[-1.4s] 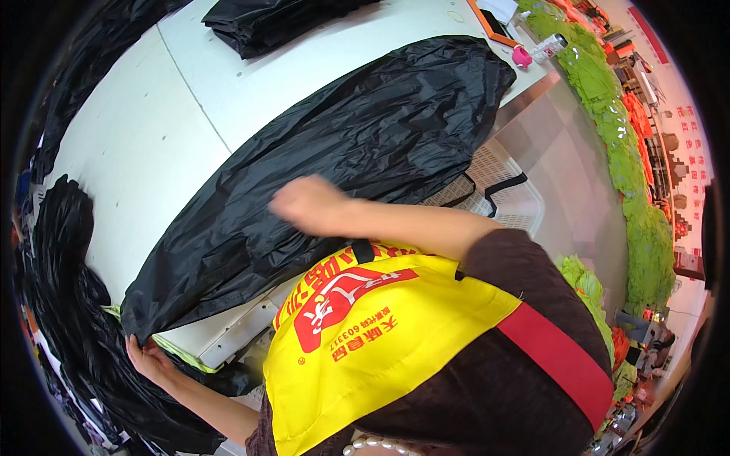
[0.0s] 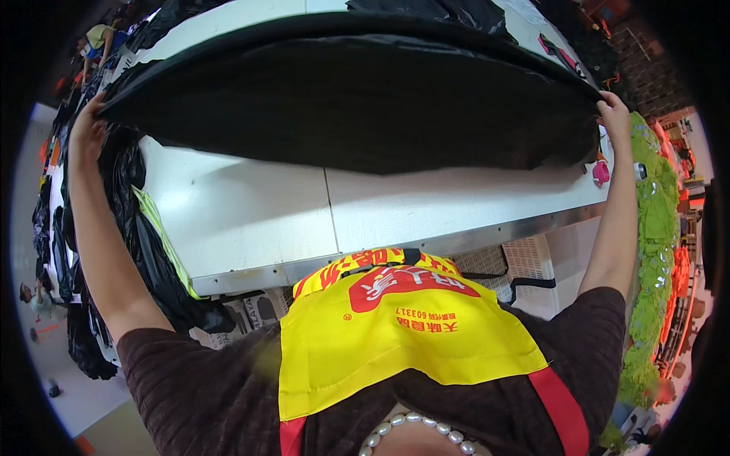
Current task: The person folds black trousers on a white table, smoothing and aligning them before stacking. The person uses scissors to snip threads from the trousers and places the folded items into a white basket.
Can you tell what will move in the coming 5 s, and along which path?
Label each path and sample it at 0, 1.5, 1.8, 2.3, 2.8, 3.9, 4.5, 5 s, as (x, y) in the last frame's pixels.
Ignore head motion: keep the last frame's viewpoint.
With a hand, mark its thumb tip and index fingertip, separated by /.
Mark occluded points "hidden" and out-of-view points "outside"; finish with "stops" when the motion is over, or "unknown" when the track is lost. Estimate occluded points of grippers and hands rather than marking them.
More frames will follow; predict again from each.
black trousers: (354, 97) (392, 172) (385, 173) (390, 174) (392, 183) (361, 151) (439, 150) (443, 147)
left hand: (99, 98)/(104, 92) (204, 256)/(183, 244) (183, 247)/(182, 232) (188, 203)/(169, 198) (181, 210)/(164, 210) (150, 62)/(162, 44) (515, 177)/(528, 152) (385, 145)/(377, 122)
right hand: (600, 100)/(597, 90) (548, 198)/(551, 176) (544, 193)/(536, 178) (532, 158)/(550, 140) (545, 159)/(553, 155) (336, 223)/(331, 185) (354, 244)/(339, 218) (541, 151)/(549, 155)

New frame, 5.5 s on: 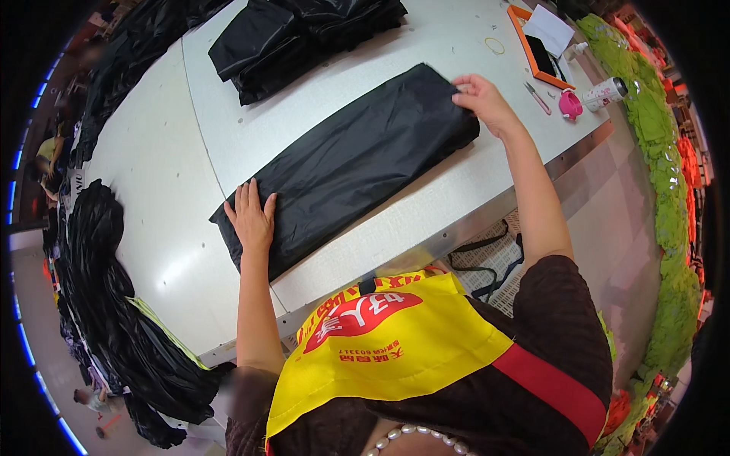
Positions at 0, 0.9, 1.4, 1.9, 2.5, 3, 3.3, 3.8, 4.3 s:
black trousers: (351, 165) (339, 177) (302, 187) (366, 159) (342, 174) (204, 185) (214, 85) (207, 93) (207, 93)
left hand: (271, 195)/(251, 181) (240, 221)/(216, 222) (212, 220)/(213, 196) (355, 181)/(330, 154) (341, 196)/(311, 170) (243, 284)/(221, 290) (245, 278)/(224, 284) (205, 291)/(192, 288) (111, 350)/(103, 356)
right hand: (456, 95)/(453, 84) (408, 118)/(411, 96) (312, 183)/(310, 171) (342, 173)/(328, 175) (392, 130)/(398, 134) (235, 159)/(234, 164) (235, 111)/(235, 120) (268, 266)/(257, 258) (273, 278)/(259, 271)

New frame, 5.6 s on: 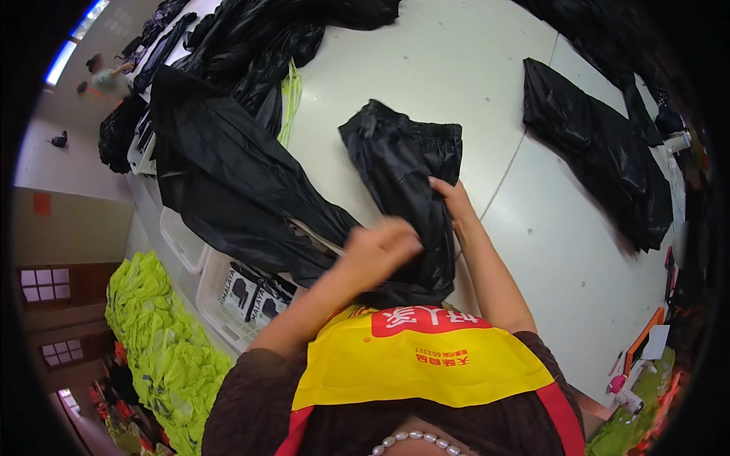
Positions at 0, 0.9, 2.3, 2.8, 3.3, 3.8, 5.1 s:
black trousers: (331, 217) (396, 322) outside (217, 417) (216, 455) (203, 348) (366, 321)
left hand: (406, 248)/(403, 235) (380, 334)/(388, 333) unknown
right hand: (430, 181)/(425, 168) (453, 346)/(450, 327) outside (247, 328)/(249, 325) (245, 387)/(218, 384) (146, 199)/(143, 145) unknown

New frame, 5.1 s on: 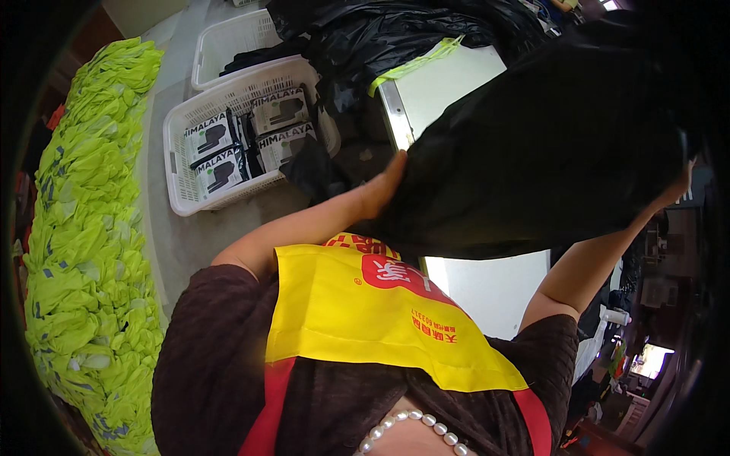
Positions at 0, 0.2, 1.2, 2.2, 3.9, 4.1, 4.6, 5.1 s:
black trousers: (536, 160) (505, 135) (394, 89) (438, 108) hidden (622, 212) (496, 244) (493, 240)
left hand: (396, 143)/(426, 164) (349, 82)/(391, 90) (248, 65)/(275, 67) (318, 136)/(328, 130) unknown

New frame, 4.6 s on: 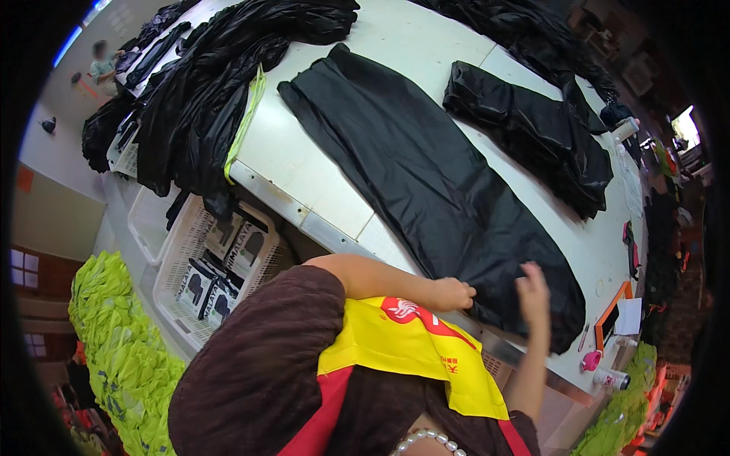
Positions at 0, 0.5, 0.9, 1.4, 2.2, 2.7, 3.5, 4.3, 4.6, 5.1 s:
black trousers: (439, 188) (434, 187) (417, 173) (418, 168) (421, 200) (431, 215) (450, 129) (442, 216) (425, 216) (431, 208)
left hand: (459, 308)/(461, 305) (326, 138)/(320, 131) (315, 111)/(307, 104) (339, 38)/(336, 43) (273, 136)/(266, 139) (260, 140)/(256, 139) outside (256, 130)/(244, 139) (252, 141)/(234, 137) (265, 152)/(274, 135)
right hand: (523, 281)/(526, 267) (494, 293)/(501, 280) (479, 295)/(495, 273) (489, 297)/(498, 271) (479, 320)/(496, 308) (506, 331)/(512, 328) (609, 283)/(611, 280) (551, 311)/(549, 331) (542, 329)/(545, 329) (533, 324)/(536, 306)

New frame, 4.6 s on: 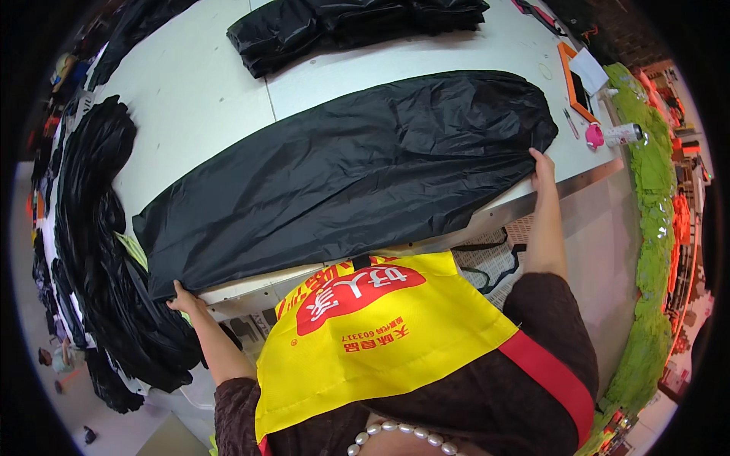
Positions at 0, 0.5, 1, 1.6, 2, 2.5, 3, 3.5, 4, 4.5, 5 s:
black trousers: (348, 177) (345, 169) (344, 151) (335, 150) (325, 160) (326, 163) (314, 138) (388, 124) (381, 138) (386, 146) (413, 131)
left hand: (180, 282)/(168, 296) (195, 282)/(185, 264) (168, 242)/(164, 241) (159, 233)/(143, 233) (158, 236)/(144, 233) (175, 236)/(178, 237) (131, 70)/(121, 67) (439, 147)/(456, 127) (301, 173)/(284, 146) (273, 198)/(271, 195) (400, 137)/(388, 102)
right hand: (531, 153)/(533, 150) (523, 162)/(510, 145) (509, 116)/(523, 109) (503, 106)/(523, 106) (502, 99)/(517, 90) (356, 156)/(353, 129) (288, 227)/(272, 189) (282, 252)/(271, 230) (431, 106)/(443, 88) (382, 122)/(380, 102) (354, 139)/(340, 134)

